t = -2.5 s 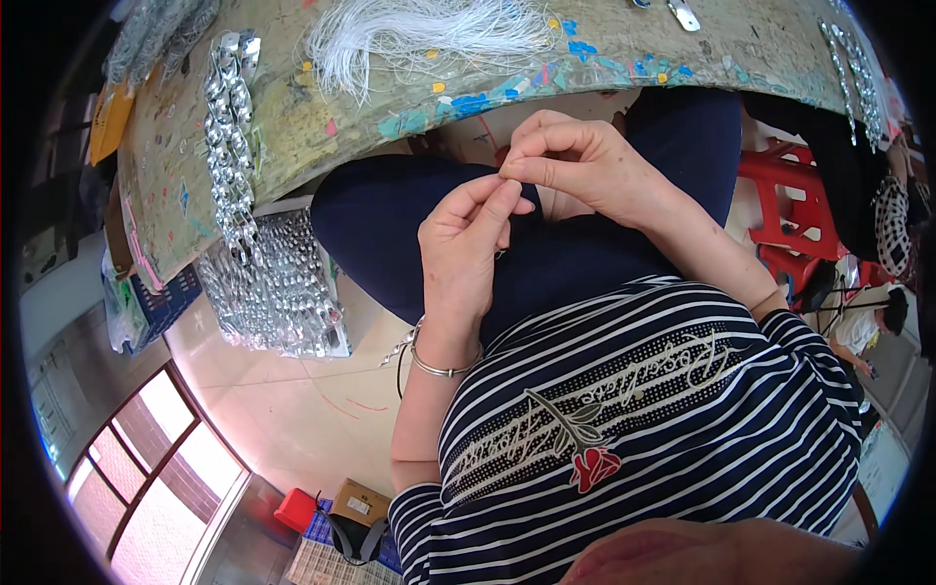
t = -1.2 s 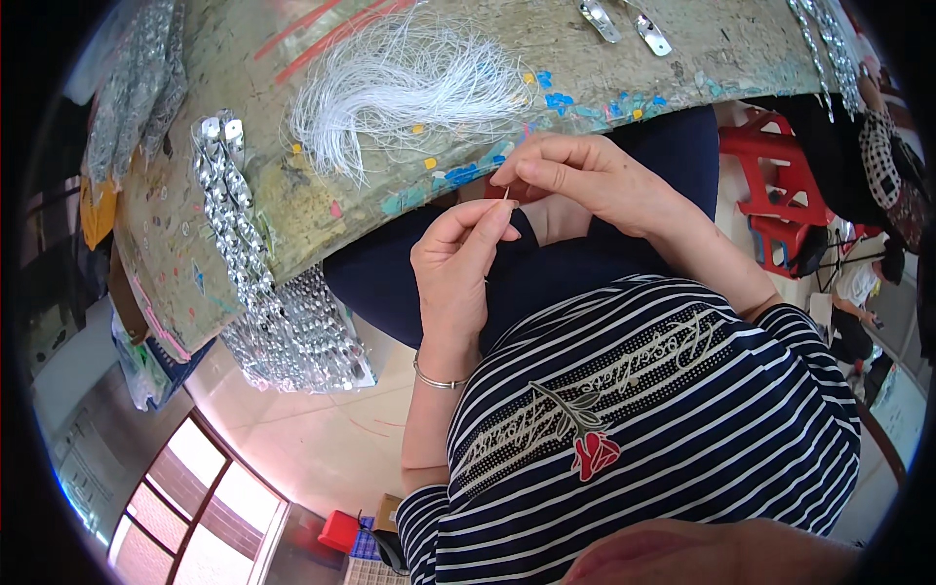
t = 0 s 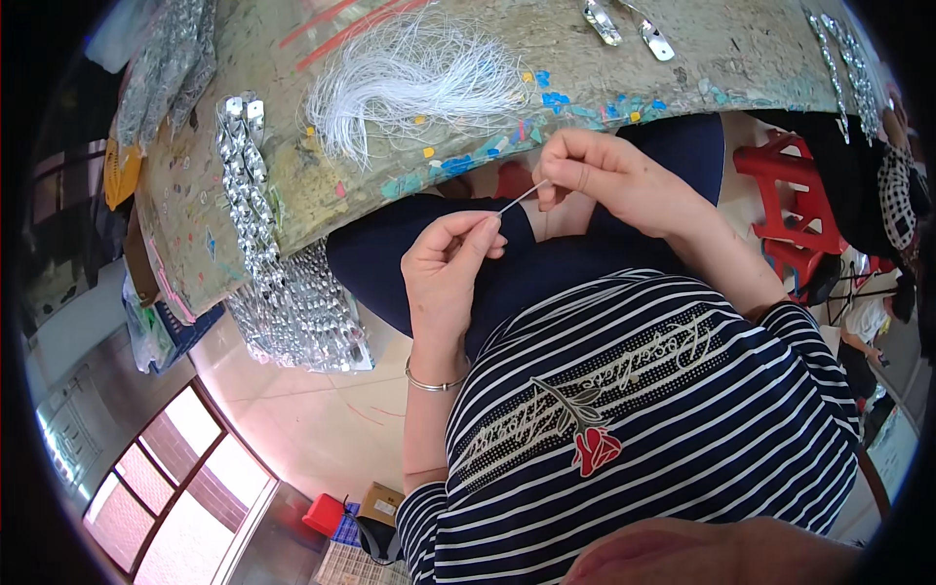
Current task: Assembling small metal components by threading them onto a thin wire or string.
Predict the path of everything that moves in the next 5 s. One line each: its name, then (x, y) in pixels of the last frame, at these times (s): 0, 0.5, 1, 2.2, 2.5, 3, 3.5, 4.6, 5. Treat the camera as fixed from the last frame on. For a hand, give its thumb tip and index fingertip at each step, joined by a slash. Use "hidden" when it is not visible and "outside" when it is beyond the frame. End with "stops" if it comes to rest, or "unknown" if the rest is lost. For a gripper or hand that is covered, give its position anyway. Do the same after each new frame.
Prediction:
thin white string: (519, 199) (485, 199) (488, 197) (485, 208) (486, 205) (486, 210) stops
right hand: (547, 174)/(550, 189) (517, 225)/(507, 216) (506, 196)/(511, 194) (508, 214)/(506, 204) (500, 217)/(505, 208) (498, 214)/(502, 209) stops

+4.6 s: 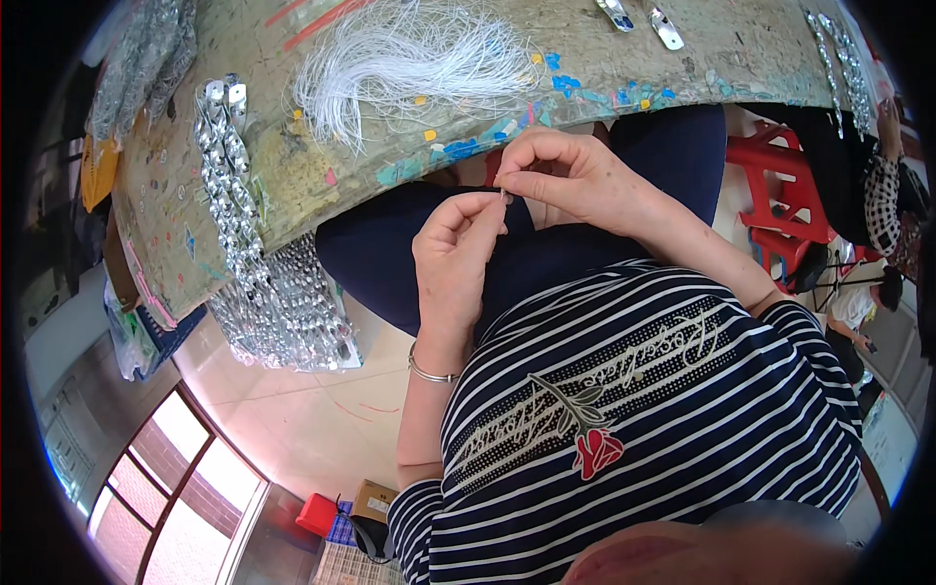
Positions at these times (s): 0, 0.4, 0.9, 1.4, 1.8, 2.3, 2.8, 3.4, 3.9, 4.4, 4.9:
twisted silver metal strip: hidden hidden hidden hidden hidden (469, 249) (238, 229) hidden hidden hidden hidden
twisted silver metal strip: (613, 9) (613, 9) (613, 9) (613, 9) (613, 9) (613, 9) (613, 9) outside outside (463, 242) (506, 228)
thin white string: (503, 193) (500, 192) (512, 189) (509, 191) (509, 216) (554, 147) hidden hidden hidden hidden hidden
left hand: (497, 208)/(503, 198) (498, 204)/(500, 196) (494, 210)/(497, 205) (495, 224)/(501, 215) (493, 247)/(499, 235) (444, 303)/(448, 293) (238, 270)/(231, 262) (220, 231)/(202, 208) (261, 216)/(233, 189) (517, 202)/(515, 163) (521, 248)/(524, 218)
right hand: (511, 183)/(510, 188) (511, 187)/(511, 192) (525, 166)/(520, 176) (527, 159)/(519, 170) (531, 144)/(528, 161) (601, 63)/(590, 69) (556, 103)/(528, 100) (619, 11)/outside (635, 36)/(609, 22) (538, 156)/(515, 154) outside

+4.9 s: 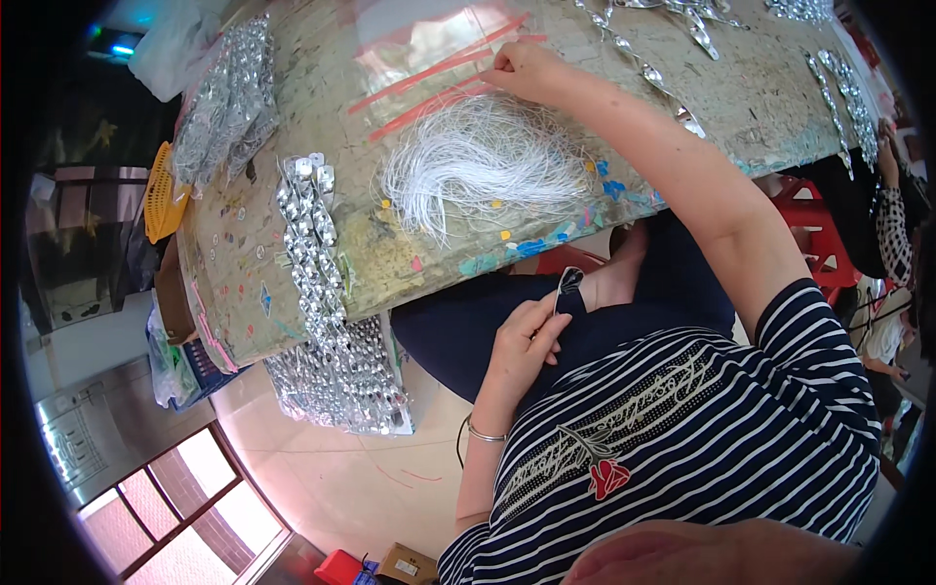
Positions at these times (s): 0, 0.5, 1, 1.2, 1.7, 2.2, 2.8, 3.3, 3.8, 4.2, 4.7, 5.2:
twisted silver metal strip: (553, 304) (567, 307) (551, 286) (547, 285) (547, 293) (548, 296) (552, 296) (556, 296) (556, 298) (553, 301) (559, 313) (551, 335)
thin white string: hidden (516, 50) (584, 224) (560, 257) (554, 263) (555, 265) (553, 266) (554, 266) (554, 263) (553, 266) (562, 250) (561, 252)
left hand: (564, 320)/(566, 296) (573, 323)/(570, 295) (553, 296)/(544, 260) (554, 294)/(541, 257) (553, 303)/(538, 261) (556, 305)/(534, 262) unknown
right hand: (490, 77)/(501, 76) (529, 26)/(528, 31) (596, 221)/(590, 221) (572, 262)/(573, 262) (568, 268)/(574, 271) (568, 271)/(575, 273) (570, 274)/(579, 276) (570, 275)/(580, 277) (566, 271)/(571, 274) (565, 276)/(567, 273) (561, 271)/(560, 276) (560, 278)/(561, 286)

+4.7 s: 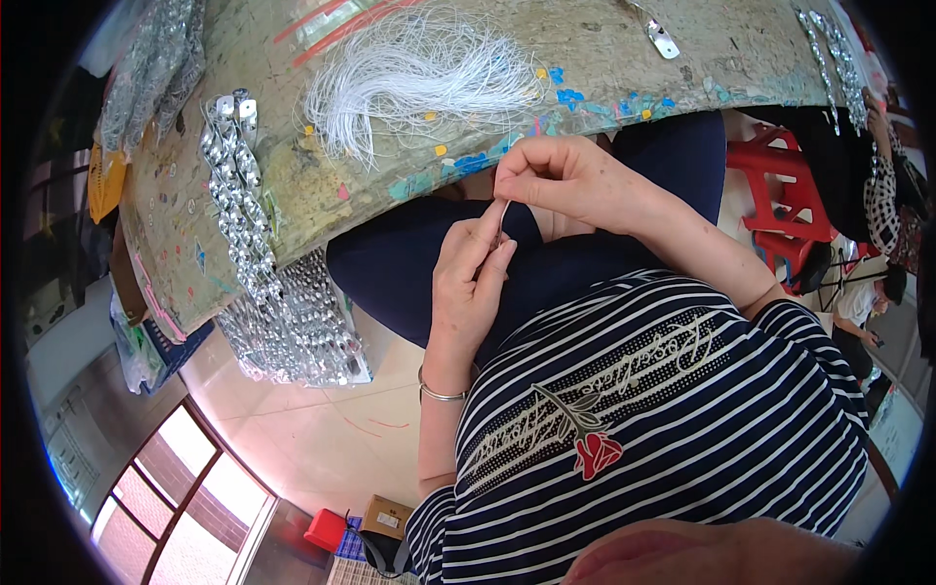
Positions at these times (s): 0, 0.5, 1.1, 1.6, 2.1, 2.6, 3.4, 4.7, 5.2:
twisted silver metal strip: (500, 238) (492, 265) hidden hidden (493, 287) (431, 334) hidden hidden hidden
thin white string: (505, 164) (505, 169) (503, 179) (500, 184) (513, 243) (541, 215) (536, 203) (526, 186) (519, 189)
left hand: (508, 248)/(502, 199) (498, 232)/(505, 216) (503, 256)/(503, 244) (502, 253)/(504, 241) (499, 255)/(500, 246) (475, 273)/(474, 266) (518, 210)/(520, 205) (521, 198)/(524, 191) (516, 201)/(519, 193)
right hand: (504, 189)/(504, 196) (504, 200)/(506, 209) (505, 247)/(504, 242) (497, 245)/(497, 242) (507, 235)/(505, 231) (625, 150)/(626, 147) (554, 188)/(550, 180) (519, 168)/(514, 168) (528, 182)/(522, 176)

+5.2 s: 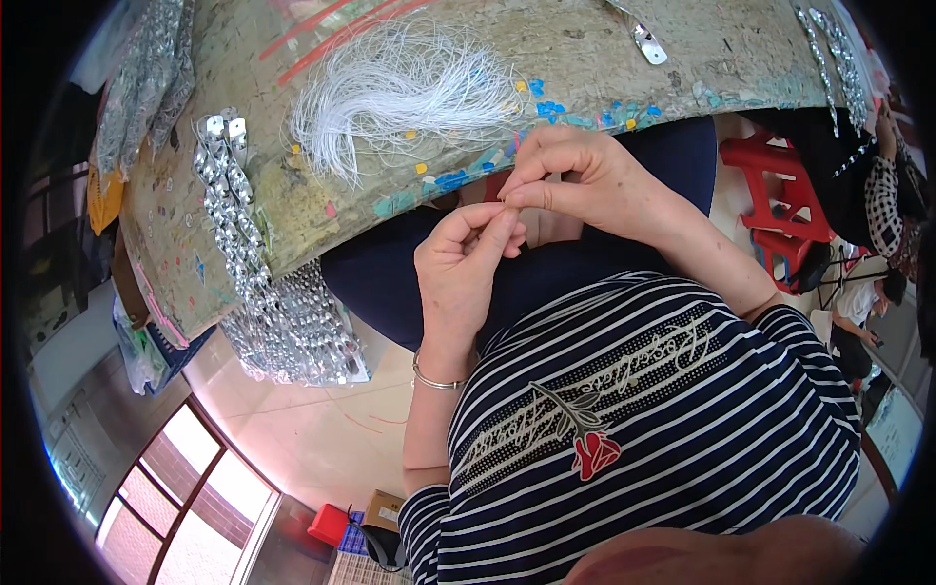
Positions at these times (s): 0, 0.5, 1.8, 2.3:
right hand: (519, 201)/(513, 193) (511, 206)/(514, 200) (517, 210)/(509, 207) (548, 180)/(554, 172)

